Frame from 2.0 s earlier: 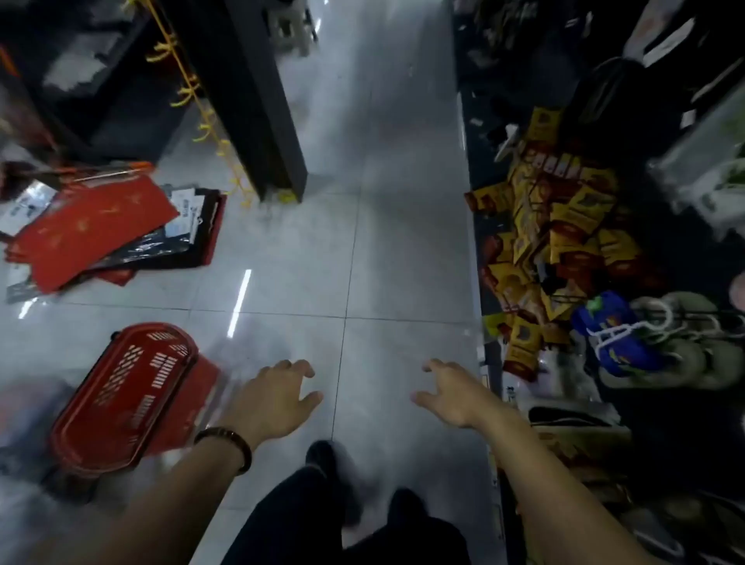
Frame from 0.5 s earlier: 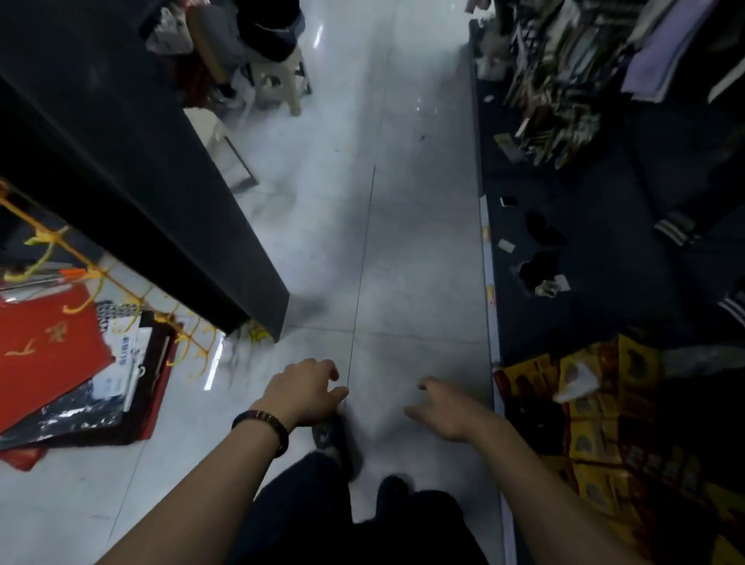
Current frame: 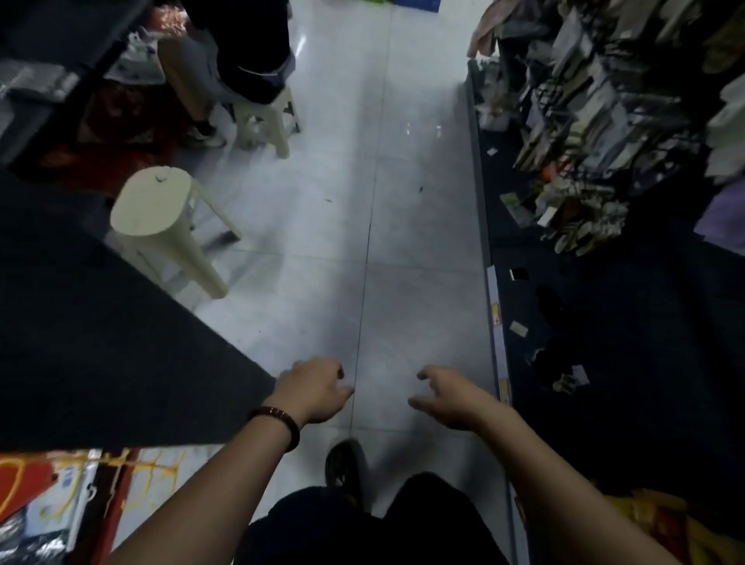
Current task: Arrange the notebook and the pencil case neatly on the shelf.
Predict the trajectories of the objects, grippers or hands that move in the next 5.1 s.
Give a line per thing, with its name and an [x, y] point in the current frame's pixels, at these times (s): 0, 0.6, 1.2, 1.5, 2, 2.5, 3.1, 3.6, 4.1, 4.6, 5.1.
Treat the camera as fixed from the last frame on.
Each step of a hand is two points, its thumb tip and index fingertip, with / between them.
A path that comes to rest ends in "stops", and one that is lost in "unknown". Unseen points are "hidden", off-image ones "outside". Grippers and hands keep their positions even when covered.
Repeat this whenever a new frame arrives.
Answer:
left hand: [353, 385]/[340, 373] [333, 192]/[321, 199] [241, 117]/[234, 129] [188, 83]/[183, 95] [100, 69]/[97, 84] outside outside outside outside outside outside
right hand: [408, 400]/[421, 376] [392, 196]/[397, 197] [296, 87]/[303, 94] [237, 56]/[243, 65] [148, 50]/[152, 60] [53, 84]/[60, 92] outside outside outside outside outside

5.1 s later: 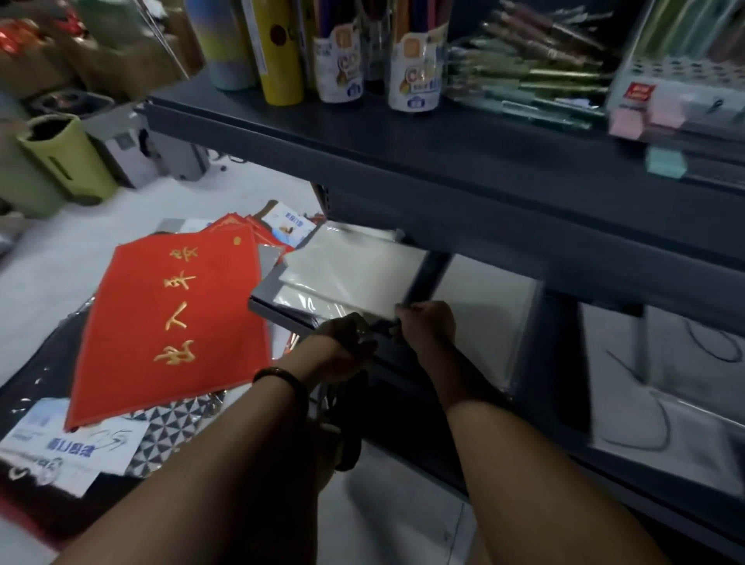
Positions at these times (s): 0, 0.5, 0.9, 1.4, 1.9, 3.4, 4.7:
plain wrapped notebook: [354, 269] [366, 298] [461, 319] [496, 329] [489, 318] [475, 318] hidden
cream wrapped notebook with label: [314, 302] [314, 302] [314, 302] [314, 302] [314, 302] [334, 273] [490, 325]
left hand: [368, 346]/[360, 338] [381, 326]/[384, 330] [426, 347]/[435, 333] [463, 341]/[452, 331] [459, 371]/[454, 310] [310, 314]/[294, 303] [423, 349]/[405, 343]
right hand: [394, 307]/[396, 323] [400, 336]/[406, 356] [520, 381]/[519, 384] [519, 406]/[525, 395] [512, 378]/[512, 380] [348, 332]/[346, 338] [510, 395]/[513, 398]

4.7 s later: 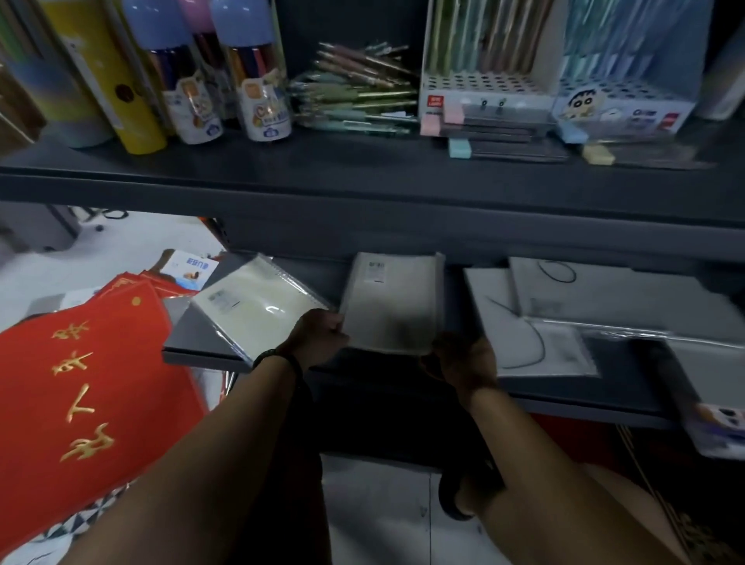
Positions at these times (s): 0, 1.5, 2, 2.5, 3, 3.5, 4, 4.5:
cream wrapped notebook with label: [261, 308] [255, 295] [280, 269] [385, 286] [388, 289] stops
left hand: [346, 341]/[328, 341] [253, 337]/[248, 326] [257, 307]/[250, 301] [341, 308]/[339, 303] [369, 324]/[350, 307] [386, 340]/[369, 304] [489, 376]/[481, 355] [555, 358]/[548, 317]
right hand: [426, 356]/[428, 357] [355, 363]/[365, 331] [388, 331]/[396, 311] [426, 326]/[432, 328] [425, 334]/[428, 342] [437, 361]/[437, 360] [592, 376]/[589, 369] [606, 360]/[605, 360]

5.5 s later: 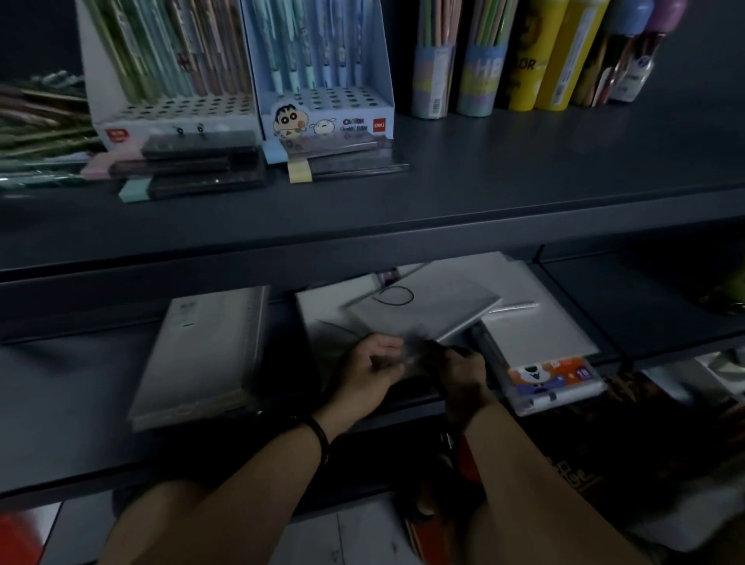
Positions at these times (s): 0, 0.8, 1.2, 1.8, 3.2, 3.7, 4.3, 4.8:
gray notebook with black circle: [421, 305] [293, 333] [216, 345] [207, 343] [194, 344] [194, 344] [194, 344] hidden
gray notebook with black curve: [335, 320] [335, 320] [335, 320] [335, 320] [354, 335] [363, 334] [281, 324] [193, 343]
left hand: [399, 370]/[400, 349] [222, 384]/[228, 362] [147, 405]/[150, 383] [171, 415]/[147, 371] [340, 400]/[326, 370] [324, 385]/[325, 366] [218, 374]/[224, 350] [113, 403]/[130, 382]
right hand: [413, 344]/[416, 353] [333, 353]/[326, 356] [251, 391]/[246, 367] [224, 382]/[220, 374] [448, 351]/[424, 376] [423, 372]/[418, 379] [337, 360]/[335, 346] [239, 377]/[242, 361]

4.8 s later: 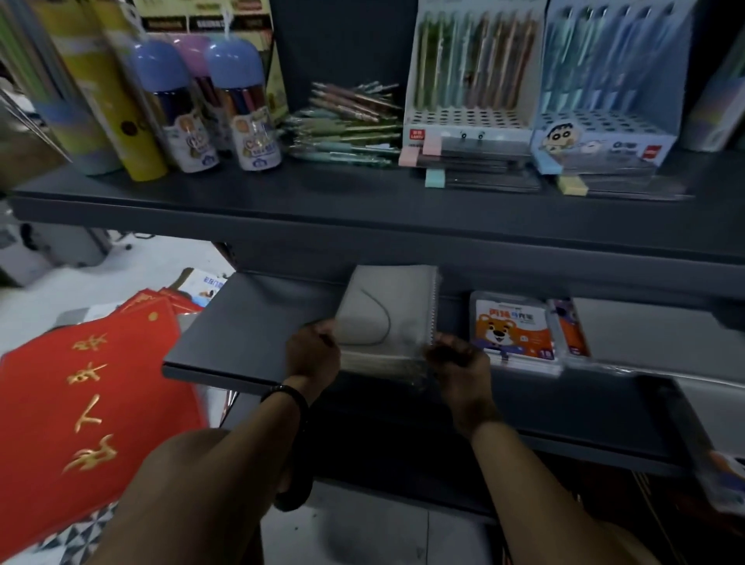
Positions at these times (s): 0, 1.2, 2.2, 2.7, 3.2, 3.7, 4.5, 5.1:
plain gray spiral notebook: [658, 338] [658, 338] [659, 343] [667, 343] [636, 353] [504, 322] [384, 311] [383, 313]
left hand: [328, 338]/[337, 326] [444, 359]/[449, 332] [582, 410]/[595, 366] [574, 403]/[594, 367] [560, 382]/[556, 354] [436, 334]/[436, 326] [326, 342]/[327, 334] [349, 358]/[352, 330]
right hand: [424, 352]/[429, 339] [510, 361]/[509, 353] [621, 365]/[606, 366] [657, 369]/[652, 365] [663, 404]/[656, 394] [559, 369]/[555, 364] [416, 333]/[411, 336] [404, 342]/[403, 348]

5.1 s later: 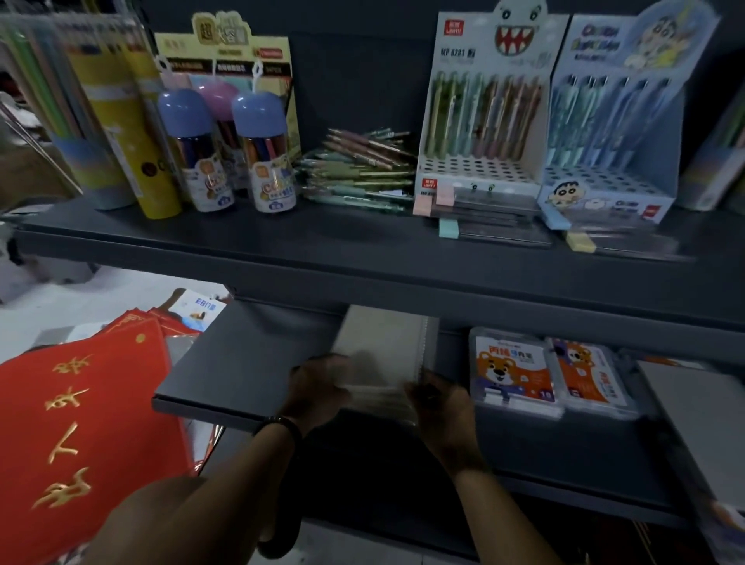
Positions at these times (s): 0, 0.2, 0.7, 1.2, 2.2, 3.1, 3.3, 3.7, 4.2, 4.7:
plain gray spiral notebook: [382, 346] [381, 347] [384, 340] [364, 335] [364, 335] [364, 335] [364, 335] [364, 335] [364, 335] hidden
plain gray spiral notebook: [704, 425] [704, 425] [704, 425] [704, 425] [704, 425] outside [738, 430] [698, 440] [489, 370] [383, 348]
left hand: [351, 397]/[353, 366] [341, 397]/[346, 366] [375, 393]/[376, 347] [601, 486]/[612, 464] [736, 481]/[737, 481] [713, 454]/[702, 439] [695, 449]/[693, 429] [636, 461]/[644, 428] [429, 409]/[443, 373] [326, 379]/[339, 377]
right hand: [407, 382]/[406, 387] [409, 384]/[407, 389] [438, 384]/[437, 393] [701, 510]/[699, 496] outside outside outside outside [559, 441]/[566, 421] [428, 390]/[433, 370]

